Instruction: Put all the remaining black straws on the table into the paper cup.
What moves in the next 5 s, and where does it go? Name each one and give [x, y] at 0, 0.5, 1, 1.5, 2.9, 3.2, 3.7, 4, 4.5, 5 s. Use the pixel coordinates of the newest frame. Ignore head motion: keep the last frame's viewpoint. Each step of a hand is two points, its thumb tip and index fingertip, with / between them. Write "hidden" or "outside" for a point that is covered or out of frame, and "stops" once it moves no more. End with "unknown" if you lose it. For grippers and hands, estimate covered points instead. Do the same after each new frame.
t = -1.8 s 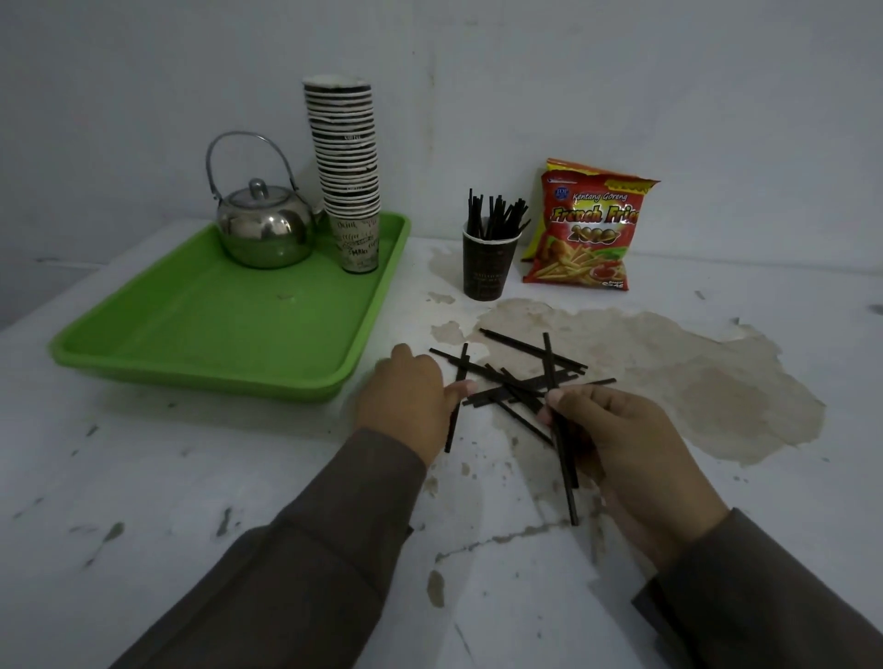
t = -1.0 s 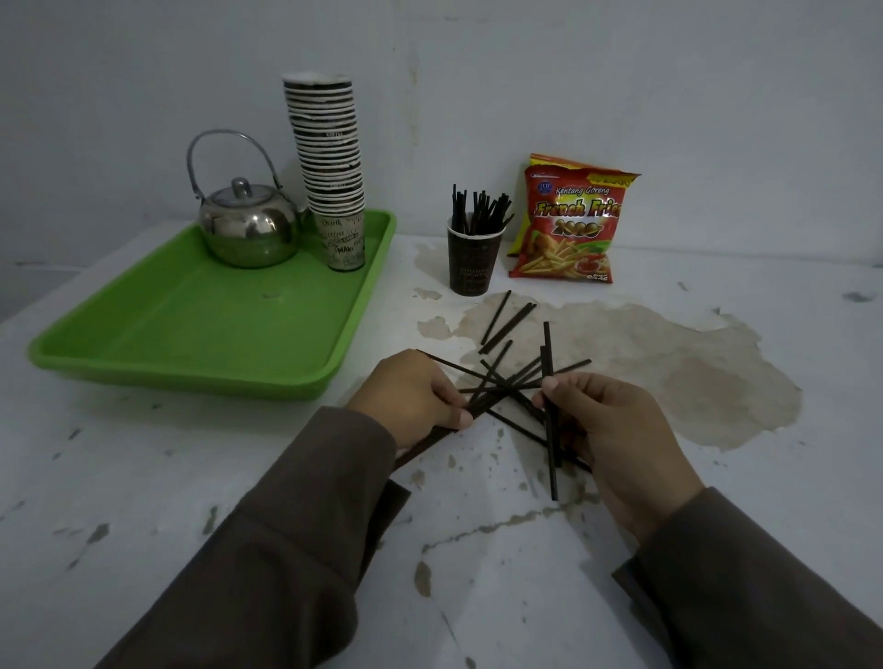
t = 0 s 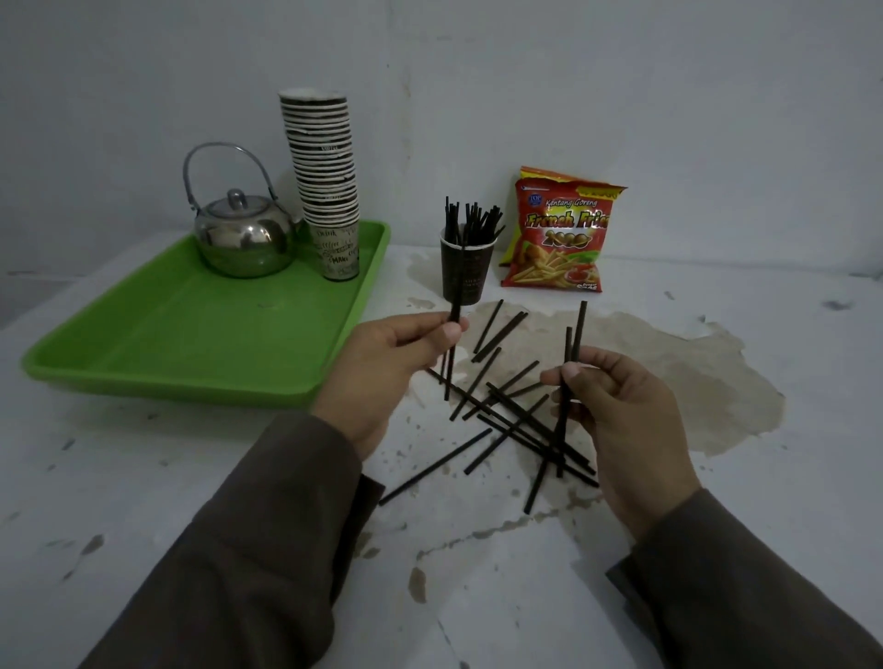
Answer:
small bunch of black straws: [567, 389] [554, 245] [493, 180] [483, 219] hidden hidden hidden hidden hidden hidden
small bunch of black straws: [453, 338] [457, 202] [461, 179] [452, 221] hidden hidden hidden hidden hidden hidden
small bunch of black straws: [499, 337] [499, 337] [499, 337] [499, 337] [550, 335] [578, 333] [569, 384] [572, 393] [554, 318] [523, 121]
small bunch of black straws: [488, 326] [488, 326] [488, 326] [488, 326] [491, 318] [489, 319] [491, 368] [495, 369] [489, 318] [473, 104]
left hand: [458, 330]/[468, 318] [464, 223]/[465, 211] [465, 183]/[465, 178] [448, 233]/[447, 213] [489, 323]/[485, 323] [477, 315]/[471, 315] [490, 368]/[478, 370] [506, 370]/[493, 363] [508, 293]/[506, 289] [478, 95]/[477, 71]
right hand: [569, 363]/[564, 349] [549, 241]/[544, 244] [488, 174]/[489, 178] [477, 192]/[480, 177] [559, 334]/[551, 328] [586, 335]/[564, 317] [568, 386]/[560, 383] [558, 391]/[562, 398] [543, 321]/[542, 325] [516, 124]/[546, 60]

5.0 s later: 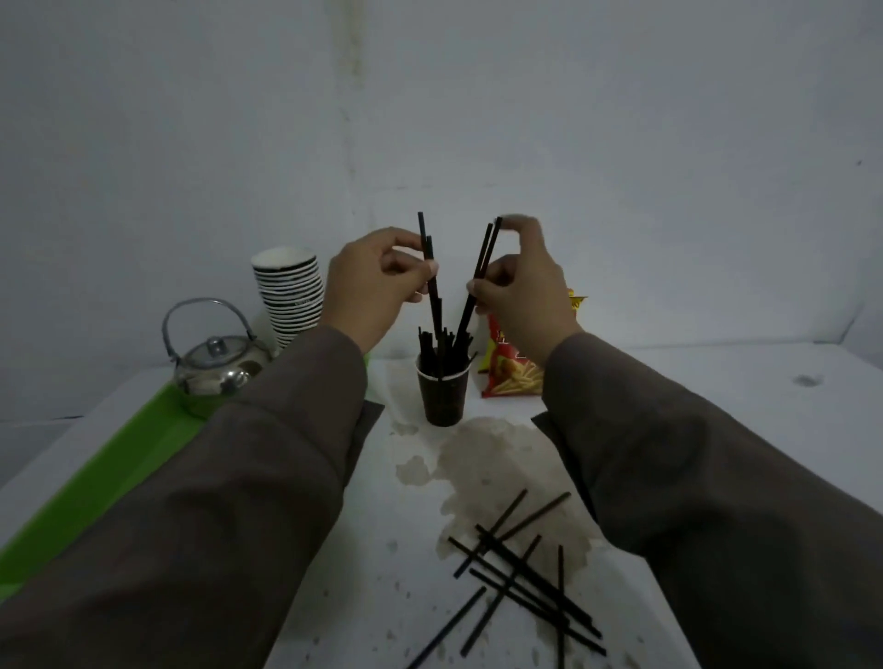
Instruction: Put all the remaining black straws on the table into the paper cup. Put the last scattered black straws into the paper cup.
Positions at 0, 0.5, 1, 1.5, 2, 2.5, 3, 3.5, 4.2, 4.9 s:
small bunch of black straws: [479, 279] [473, 307] [473, 298] [465, 311] [452, 336] hidden hidden hidden hidden hidden
small bunch of black straws: [430, 276] [427, 333] [417, 254] [426, 289] [430, 335] hidden hidden hidden hidden hidden
small bunch of black straws: [561, 607] [561, 607] [561, 607] [561, 607] [561, 607] [561, 607] [561, 607] [561, 607] [588, 592] [567, 526]
small bunch of black straws: [444, 630] [444, 630] [444, 630] [444, 630] [444, 630] [444, 630] [444, 630] [444, 630] [470, 622] [450, 639]
left hand: [434, 265]/[430, 248] [432, 319]/[429, 308] [415, 234]/[410, 223] [425, 277]/[420, 267] [432, 345]/[431, 342] [420, 350]/[424, 338] [460, 525]/[469, 513] [469, 580]/[456, 574] [462, 579]/[462, 585] [465, 653]/[494, 634]
right hand: [473, 280]/[492, 225] [469, 311]/[487, 249] [468, 302]/[490, 246] [459, 319]/[474, 266] [450, 344]/[450, 311] [463, 322]/[452, 302] [532, 502]/[516, 500] [550, 549]/[572, 562] [551, 556]/[564, 580] [547, 544]/[537, 542]

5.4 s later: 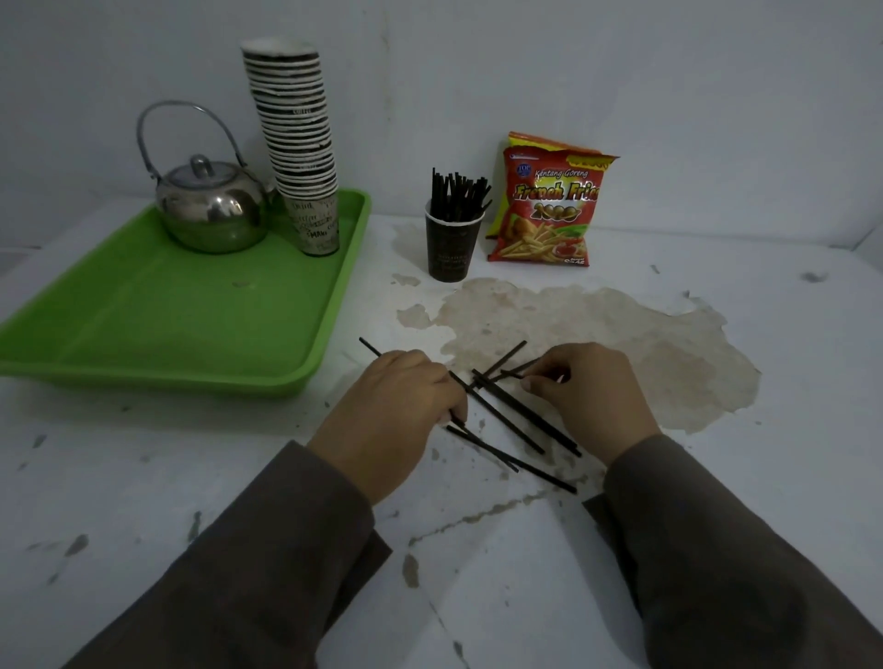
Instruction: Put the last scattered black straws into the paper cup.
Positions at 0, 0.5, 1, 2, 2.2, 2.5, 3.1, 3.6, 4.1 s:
small bunch of black straws: [531, 377] [477, 397] [535, 379] [504, 106] [484, 156] [463, 200] hidden hidden hidden
small bunch of black straws: [448, 408] [429, 401] [425, 389] outside [431, 73] [429, 142] hidden hidden hidden
left hand: [443, 404]/[468, 410] [433, 391]/[449, 395] [424, 384]/[458, 379] [437, 36]/[441, 16] [434, 105]/[439, 87] [433, 182]/[435, 175] [439, 211]/[437, 211] [435, 196]/[431, 168] [476, 380]/[488, 377]
right hand: [523, 371]/[522, 374] [486, 388]/[483, 391] [513, 345]/[508, 357] [505, 52]/[500, 42] [478, 117]/[471, 110] [447, 186]/[447, 186] [452, 204]/[465, 203] [500, 162]/[496, 142] [502, 389]/[503, 380]

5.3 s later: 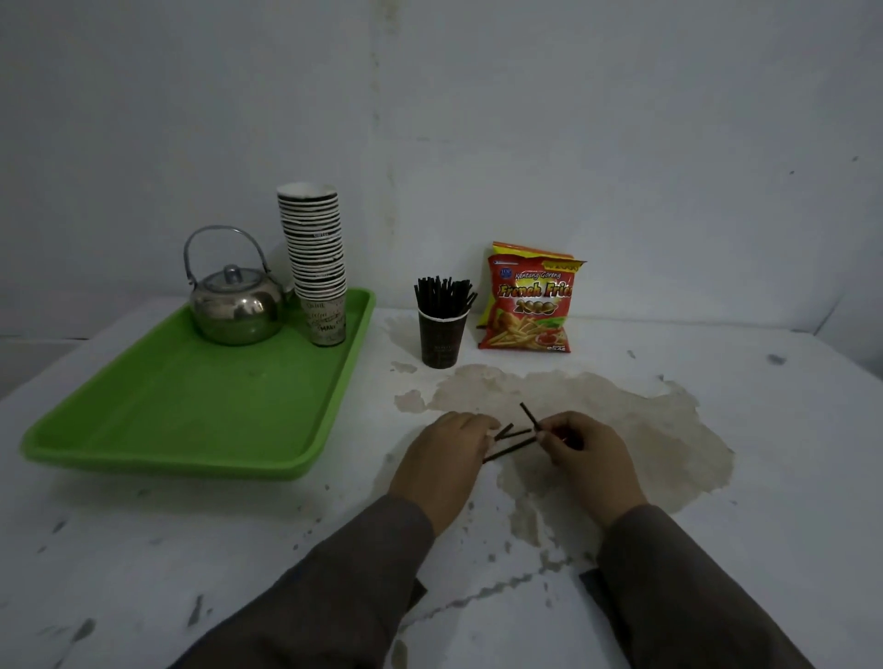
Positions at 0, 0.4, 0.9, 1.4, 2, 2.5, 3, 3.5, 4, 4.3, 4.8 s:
small bunch of black straws: [541, 430] [551, 424] [537, 415] [467, 462] [463, 462] [467, 448] [478, 349] [480, 233] [465, 254] [463, 271] [447, 291]
small bunch of black straws: [490, 439] [508, 419] [446, 408] [385, 404] [392, 411] [389, 409] [402, 307] [422, 211] [418, 235] [425, 250] [425, 258]
left hand: [488, 429]/[496, 414] [499, 438]/[509, 438] [443, 420]/[449, 426] [398, 409]/[414, 403] [412, 415]/[427, 395] [405, 413]/[423, 405] [407, 329]/[430, 337] [429, 226]/[436, 222] [429, 264]/[432, 258] [438, 291]/[438, 263] [434, 285]/[436, 268]
right hand: [538, 432]/[531, 432] [551, 430]/[545, 424] [534, 414]/[529, 414] [465, 449]/[445, 444] [462, 453]/[443, 444] [465, 439]/[458, 431] [481, 334]/[467, 330] [479, 222]/[485, 203] [459, 256]/[471, 205] [456, 276]/[461, 233] [453, 287]/[446, 273]

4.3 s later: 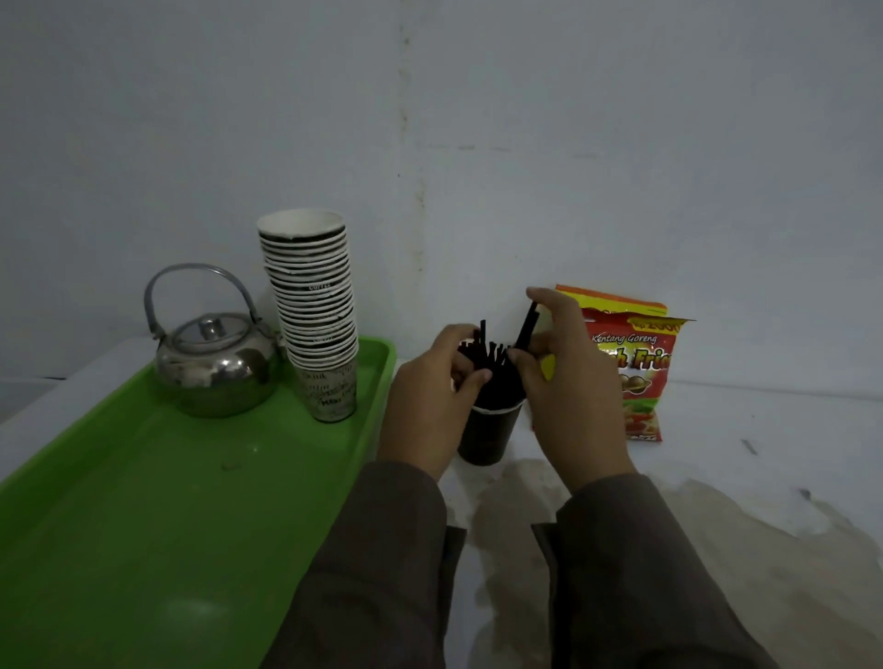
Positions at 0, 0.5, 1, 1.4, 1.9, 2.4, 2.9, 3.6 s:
dark paper cup of straws: [488, 429] [488, 429] [488, 429] [486, 426] [486, 417] [472, 393] [468, 381] [466, 382]
small bunch of black straws: [523, 338] [496, 359] hidden hidden hidden hidden hidden hidden
left hand: [486, 366]/[487, 328] [480, 359]/[483, 331] [449, 364]/[461, 278] [487, 426]/[452, 319] [479, 413]/[457, 324] [461, 404]/[455, 348] [471, 392]/[449, 353] [454, 413]/[426, 368]
right hand: [514, 350]/[526, 290] [508, 362]/[496, 338] [548, 348]/[516, 305] [479, 431]/[527, 331] [477, 413]/[526, 336] [467, 396]/[487, 360] [475, 380]/[487, 350] [477, 395]/[501, 352]

